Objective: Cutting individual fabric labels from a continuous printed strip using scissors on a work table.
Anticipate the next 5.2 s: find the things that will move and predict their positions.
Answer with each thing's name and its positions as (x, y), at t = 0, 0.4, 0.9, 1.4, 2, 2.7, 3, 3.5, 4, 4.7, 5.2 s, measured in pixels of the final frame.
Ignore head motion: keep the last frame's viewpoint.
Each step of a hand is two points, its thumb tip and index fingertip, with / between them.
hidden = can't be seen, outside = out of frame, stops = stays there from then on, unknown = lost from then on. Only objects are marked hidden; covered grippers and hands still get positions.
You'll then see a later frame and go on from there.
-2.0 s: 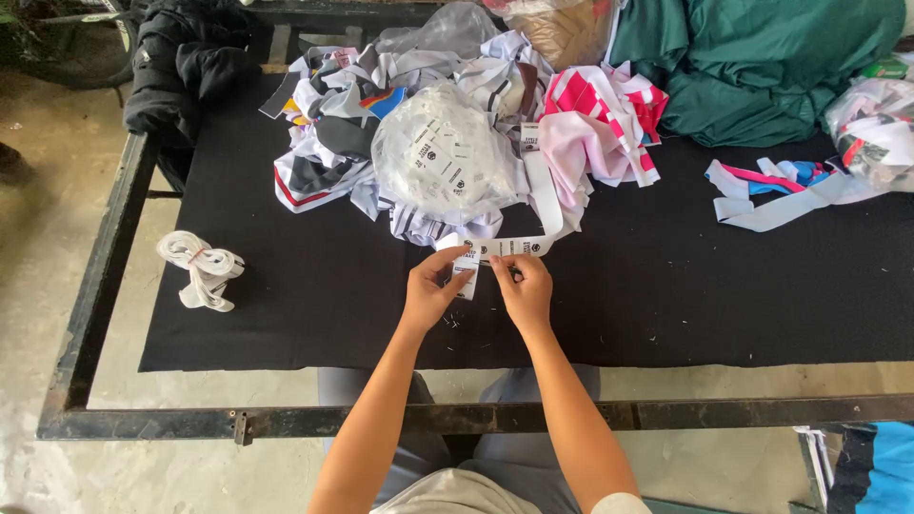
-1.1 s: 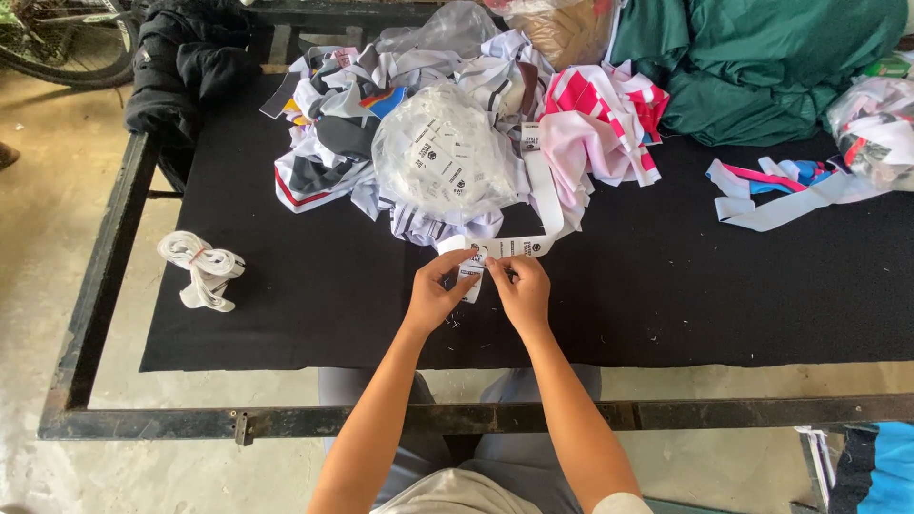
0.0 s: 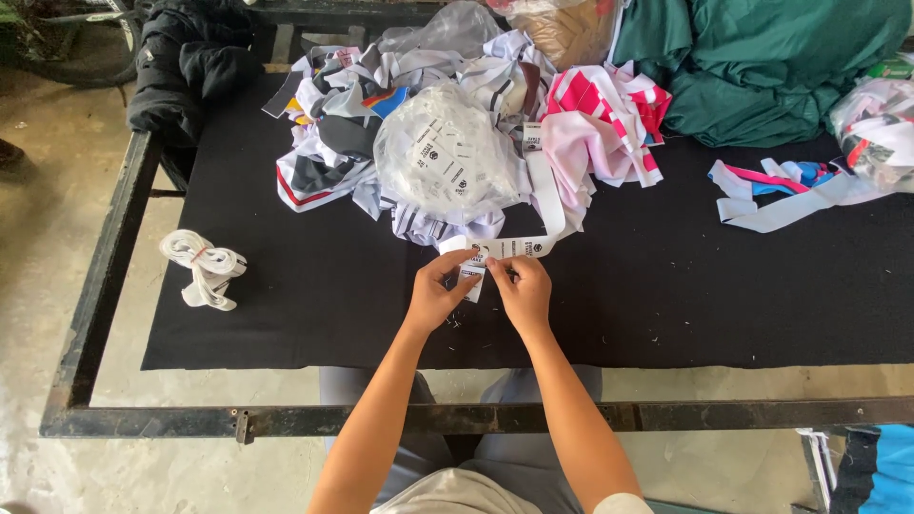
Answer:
single white printed label: (471, 283) (472, 283) (473, 284) (474, 285) (465, 274) (467, 269) (482, 263) (488, 254) (474, 256) (476, 273) (471, 271)
red and green thread snips: (513, 274) (512, 273) (511, 275) (510, 275) (527, 264) (463, 314) stops
left hand: (478, 277)/(477, 251) (479, 278)/(477, 251) (481, 280)/(479, 252) (482, 281)/(480, 253) (470, 269)/(457, 240) (470, 266)/(461, 255) (462, 260)/(456, 243) (473, 268)/(474, 260) (449, 253)/(452, 249) (438, 261)/(442, 275) (462, 276)/(456, 286)
right hand: (485, 259)/(495, 270) (486, 259)/(496, 271) (483, 260)/(494, 271) (483, 260)/(494, 272) (530, 253)/(520, 266) (466, 280)/(468, 273) (482, 266)/(482, 262) (489, 265)/(497, 269) stops

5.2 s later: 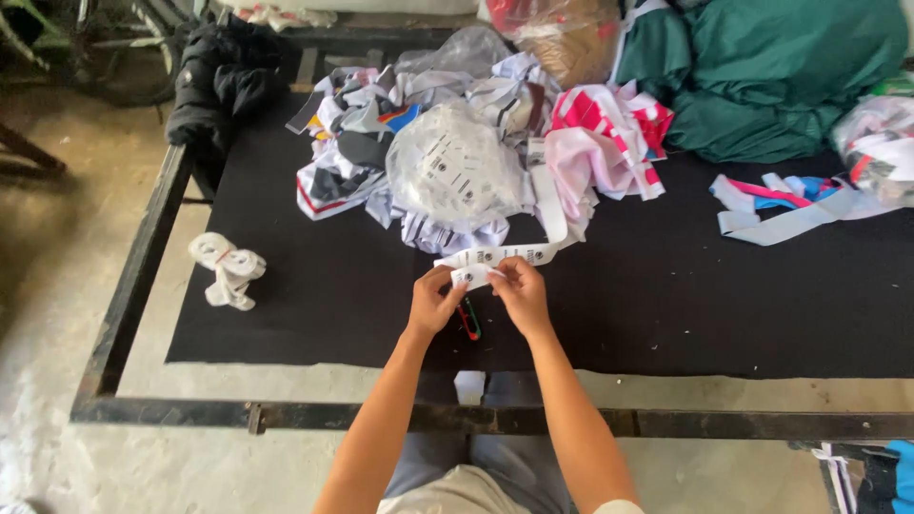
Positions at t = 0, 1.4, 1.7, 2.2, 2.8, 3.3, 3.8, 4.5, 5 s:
single white printed label: (476, 276) (464, 179) (452, 156) (453, 164) (437, 160) stops
red and green thread snips: (468, 317) (468, 317) (468, 317) (468, 317) (468, 317) (468, 317) (461, 295) (461, 291) (502, 284)
left hand: (467, 279)/(461, 290) (461, 265)/(460, 278) (466, 268)/(468, 278) (471, 267)/(471, 278) (469, 270)/(471, 280) (460, 262)/(461, 269) (418, 255)/(425, 256) (423, 259)/(428, 260) (450, 268)/(452, 269)
right hand: (490, 276)/(496, 273) (473, 194)/(477, 195) (459, 167)/(460, 167) (463, 173)/(460, 186) (458, 170)/(445, 174) (451, 166)/(440, 182) (464, 312)/(476, 301) (468, 300)/(467, 297) (506, 276)/(500, 277)

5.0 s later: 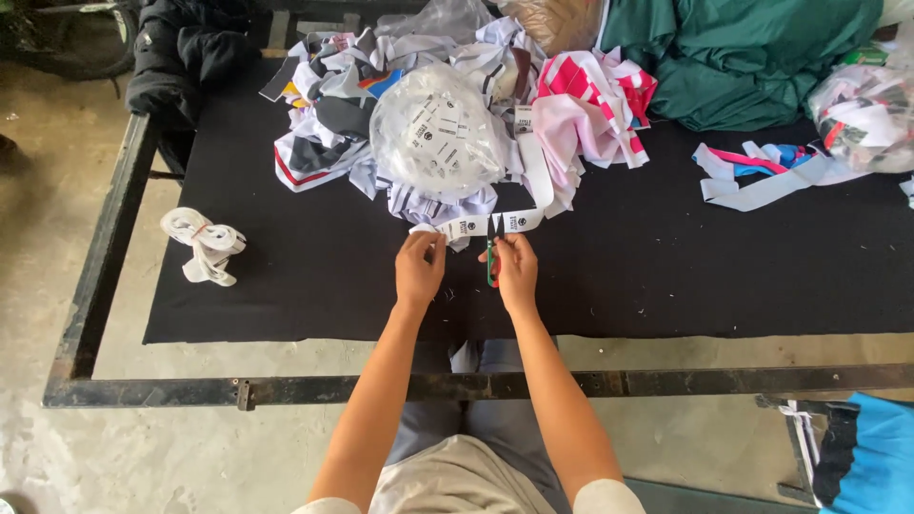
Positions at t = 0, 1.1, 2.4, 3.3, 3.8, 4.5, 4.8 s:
long white printed label strip: (528, 218) (526, 217) (523, 214) (531, 214) (530, 207) (520, 247) (522, 219)
red and green thread snips: (494, 251) (484, 248) (559, 250) (583, 252) (575, 250) (582, 255) (570, 242)
left hand: (442, 237)/(443, 238) (452, 237)/(452, 241) (420, 225)/(425, 253) (375, 218)/(382, 237) (364, 221)/(388, 201) (379, 221)/(394, 238) (410, 222)/(400, 230)
right hand: (498, 243)/(492, 245) (491, 244)/(485, 245) (567, 230)/(554, 205) (586, 233)/(582, 209) (567, 233)/(570, 209) (568, 233)/(564, 230) (547, 232)/(564, 219)

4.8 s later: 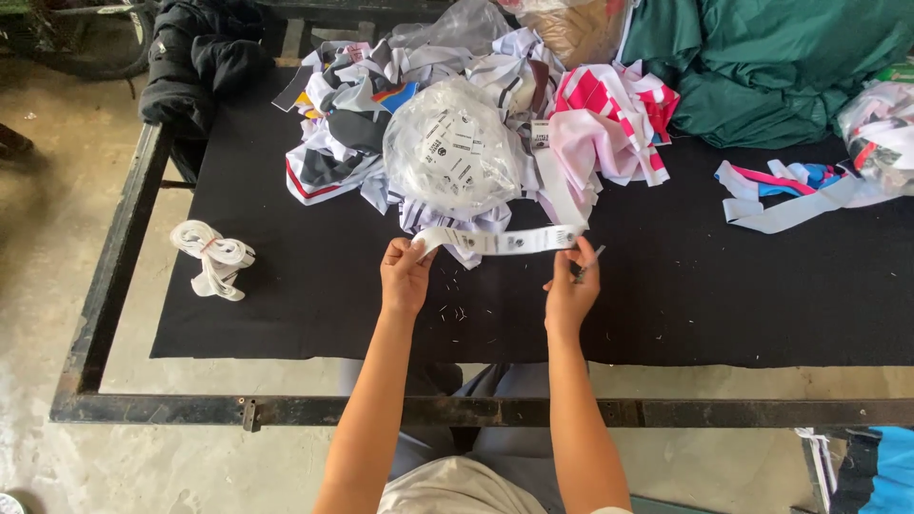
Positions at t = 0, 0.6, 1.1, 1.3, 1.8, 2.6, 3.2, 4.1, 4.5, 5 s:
long white printed label strip: (536, 240) (551, 251) (558, 253) (559, 255) (557, 253) (528, 252) (481, 278) (486, 284) (481, 280) (495, 264)
red and green thread snips: (586, 267) (496, 288) (521, 275) (522, 276) (529, 284) (581, 266) (518, 285) (532, 276) (527, 276) (568, 260)
left hand: (421, 240)/(410, 248) (474, 274)/(475, 268) (483, 286)/(487, 283) (486, 289)/(490, 287) (471, 280)/(463, 276) (386, 247)/(377, 257) (372, 235)/(364, 232) (486, 282)/(493, 281) (471, 273)/(469, 274) (440, 254)/(435, 237)
right hand: (562, 254)/(579, 240) (469, 290)/(476, 247) (498, 270)/(493, 246) (500, 267)/(488, 249) (515, 258)/(504, 246) (550, 264)/(557, 246) (492, 282)/(494, 277) (501, 283)/(499, 283) (494, 286)/(497, 292) (531, 261)/(539, 246)

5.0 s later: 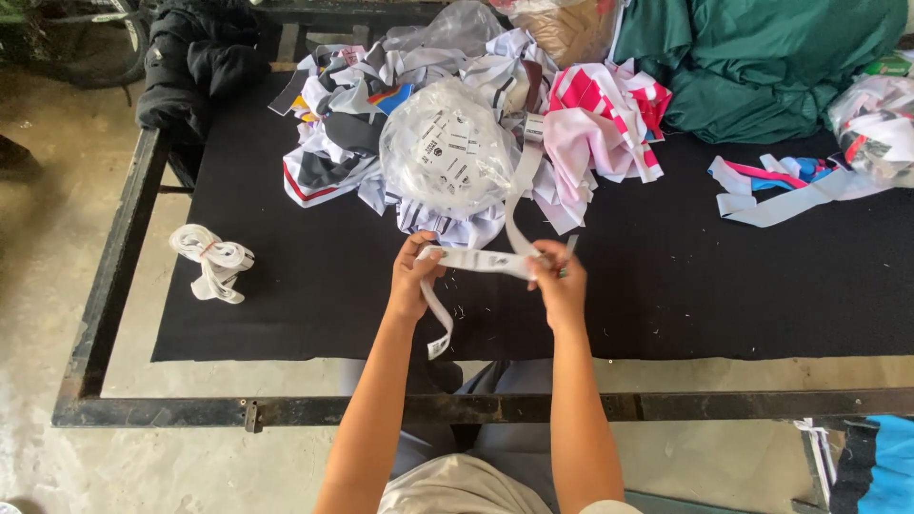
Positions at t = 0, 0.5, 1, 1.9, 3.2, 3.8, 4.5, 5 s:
long white printed label strip: (493, 263) (499, 250) (515, 244) (530, 254) (505, 255) (509, 252) (467, 246) (456, 241)
red and green thread snips: (566, 257) (508, 286) (523, 273) (556, 262) (484, 293) (491, 291) (482, 302) (474, 304)
left hand: (439, 253)/(433, 237) (450, 253)/(451, 226) (478, 290)/(456, 225) (386, 242)/(371, 217) (481, 269)/(482, 263) (473, 265)/(478, 259) (439, 246)/(447, 243) (431, 242)/(438, 237)
right hand: (528, 260)/(536, 244) (484, 277)/(471, 254) (493, 272)/(480, 254) (527, 263)/(545, 235) (465, 290)/(486, 240) (474, 285)/(489, 242) (465, 293)/(471, 251) (454, 297)/(454, 257)

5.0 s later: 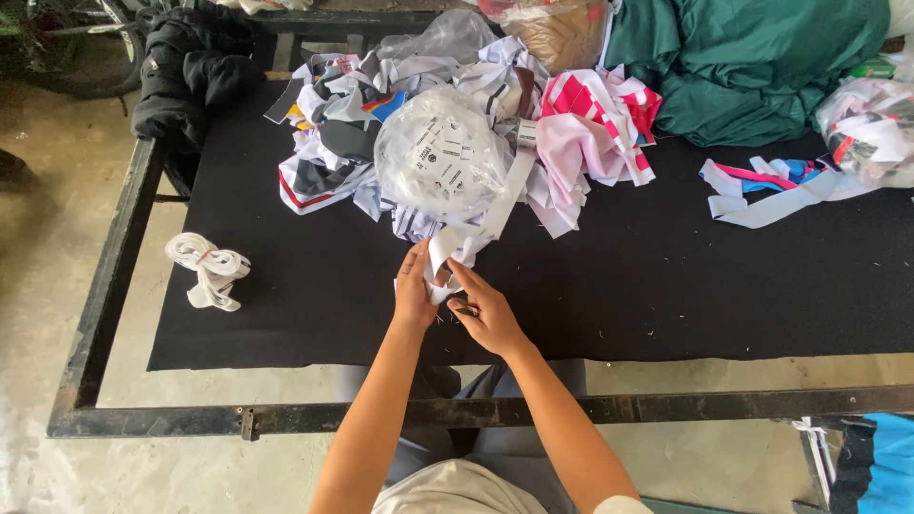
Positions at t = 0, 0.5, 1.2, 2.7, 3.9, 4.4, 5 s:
long white printed label strip: (450, 246) (470, 245) (503, 250) (495, 245) (506, 255) (508, 249) (499, 248)
red and green thread snips: (468, 308) (474, 303) (536, 271) (487, 294) (509, 279) (495, 282) (486, 290)
left hand: (425, 247)/(432, 242) (447, 256)/(444, 239) (397, 245)/(398, 230) (479, 279)/(484, 242) (484, 285)/(491, 251) (481, 276)/(482, 241) (478, 279)/(483, 245)
right hand: (448, 302)/(448, 262) (460, 299)/(458, 262) (517, 267)/(531, 235) (480, 292)/(501, 244) (498, 285)/(527, 248) (492, 289)/(504, 246) (480, 296)/(489, 249)

